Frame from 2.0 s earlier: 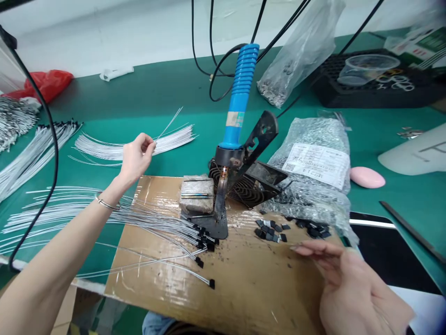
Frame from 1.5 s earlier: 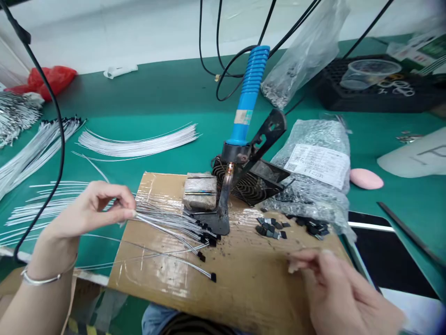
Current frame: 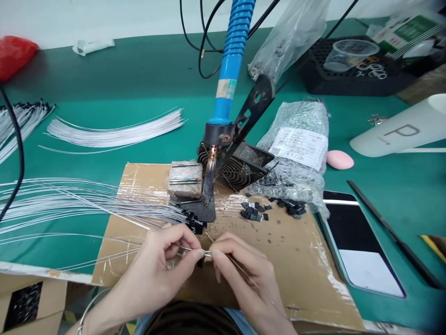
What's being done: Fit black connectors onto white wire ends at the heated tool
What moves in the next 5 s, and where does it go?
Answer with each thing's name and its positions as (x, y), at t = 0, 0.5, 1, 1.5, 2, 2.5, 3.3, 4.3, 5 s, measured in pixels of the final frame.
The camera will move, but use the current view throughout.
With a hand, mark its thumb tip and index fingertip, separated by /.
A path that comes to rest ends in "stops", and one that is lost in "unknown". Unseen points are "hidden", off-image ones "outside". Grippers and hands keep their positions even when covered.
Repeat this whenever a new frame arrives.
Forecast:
first small bunch of white wires: (132, 221) (126, 225) (125, 225) (126, 225) (123, 223) (124, 226) (118, 233) (115, 233) (113, 232)
thin silver solder wire: (240, 268) (244, 258) (242, 259) (244, 260) (242, 253) stops
left hand: (199, 247)/(196, 260) (197, 238)/(194, 247) (200, 238)/(197, 246) (195, 238)/(192, 250) (195, 243)/(192, 255) (196, 238)/(193, 253) (193, 235)/(191, 248) (193, 231)/(190, 243) (194, 235)/(196, 246)
right hand: (217, 249)/(210, 269) (217, 236)/(206, 239) (207, 239)/(202, 243) (207, 241)/(204, 249) (206, 243)/(207, 256) (211, 239)/(206, 251) (211, 236)/(203, 245) (204, 236)/(201, 237) (205, 235)/(203, 245)

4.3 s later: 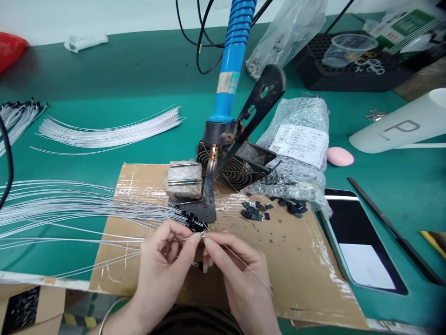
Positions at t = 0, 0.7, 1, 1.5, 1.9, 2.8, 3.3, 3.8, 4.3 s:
first small bunch of white wires: (111, 239) (109, 238) (109, 236) (109, 237) (110, 239) (110, 238) (112, 232) (115, 228) (118, 223)
thin silver solder wire: (240, 260) (243, 260) (245, 254) (245, 257) (243, 261) (321, 268) (297, 259) (269, 256) (260, 253)
small black connector: hidden hidden hidden hidden hidden (264, 219) (244, 230) (218, 234) (213, 235)
left hand: (193, 234)/(191, 246) (195, 238)/(197, 249) (196, 242)/(198, 256) (194, 240)/(197, 250) (195, 238)/(199, 250) (194, 232)/(197, 236) (194, 230)/(197, 238) (197, 231)/(198, 241) (201, 233)/(203, 242)
right hand: (205, 239)/(203, 240) (206, 239)/(205, 249) (208, 240)/(208, 253) (210, 241)/(206, 250) (210, 242)/(205, 246) (269, 218)/(272, 219) (245, 229)/(246, 226) (218, 226)/(217, 229) (213, 228)/(211, 232)

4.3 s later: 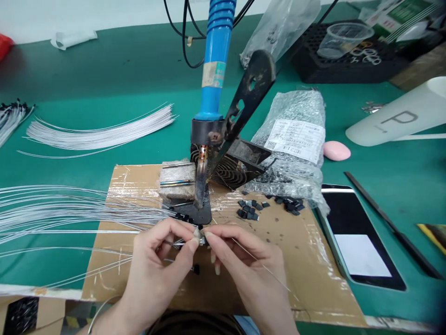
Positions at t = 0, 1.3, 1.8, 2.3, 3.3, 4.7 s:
first small bunch of white wires: (105, 232) (106, 220) (103, 217) (106, 219) (106, 216) (103, 216)
thin silver solder wire: (254, 258) (243, 261) (260, 264) (278, 268) (246, 256) (247, 258)
small black connector: (206, 239) (202, 220) (192, 214) (195, 216) (200, 214) (199, 214)
left hand: (194, 237)/(196, 247) (193, 220)/(194, 228) (190, 214)/(189, 219) (191, 214)/(191, 220) stops
right hand: (205, 232)/(204, 236) (222, 234)/(224, 256) unknown

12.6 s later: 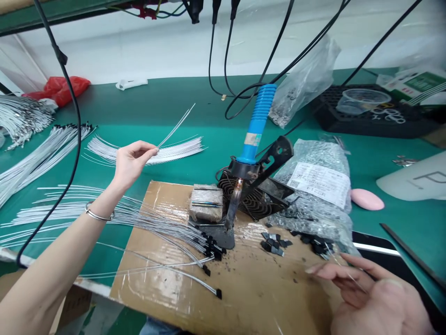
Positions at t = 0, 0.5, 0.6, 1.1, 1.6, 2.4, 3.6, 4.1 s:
second small bunch of white wires: (155, 151) (150, 150) (146, 152) (155, 247) (162, 254) (152, 230) (154, 236) (156, 236)
thin silver solder wire: (348, 274) (350, 278) (358, 286) outside (290, 329) (274, 318) (276, 302) (276, 299)
left hand: (157, 150)/(158, 152) (153, 150)/(154, 153) (150, 152)/(150, 155) (152, 239)/(147, 252) (164, 248)/(160, 261) (220, 287)/(228, 299) (223, 261)/(217, 274) (225, 264)/(222, 277)
right hand: (370, 263)/(343, 260) (367, 269)/(342, 265) (369, 271)/(343, 270) (300, 297)/(281, 299) (241, 293)/(247, 321) (235, 286)/(234, 309) (233, 266)/(226, 266) (237, 267)/(231, 274)

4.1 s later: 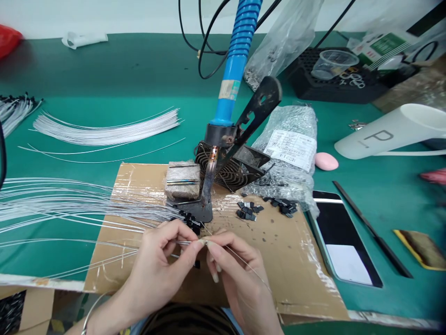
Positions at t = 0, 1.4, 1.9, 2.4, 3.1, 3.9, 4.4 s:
second small bunch of white wires: (122, 226) (118, 231) (116, 236) (114, 236) (115, 235) (109, 237) (107, 237)
thin silver solder wire: (247, 265) (242, 263) (241, 262) (244, 260) (243, 261) (312, 274) (308, 270)
left hand: (200, 240)/(197, 252) (194, 236)/(195, 251) (194, 234)/(193, 248) (194, 237)/(194, 253) (193, 237)/(194, 250) (191, 231)/(192, 234) (191, 232)/(194, 239)
right hand: (211, 242)/(205, 249) (210, 238)/(203, 243) (205, 238)/(201, 243) (208, 241)/(205, 251) (209, 240)/(205, 250) (256, 223)/(254, 218) (259, 222)/(262, 226)

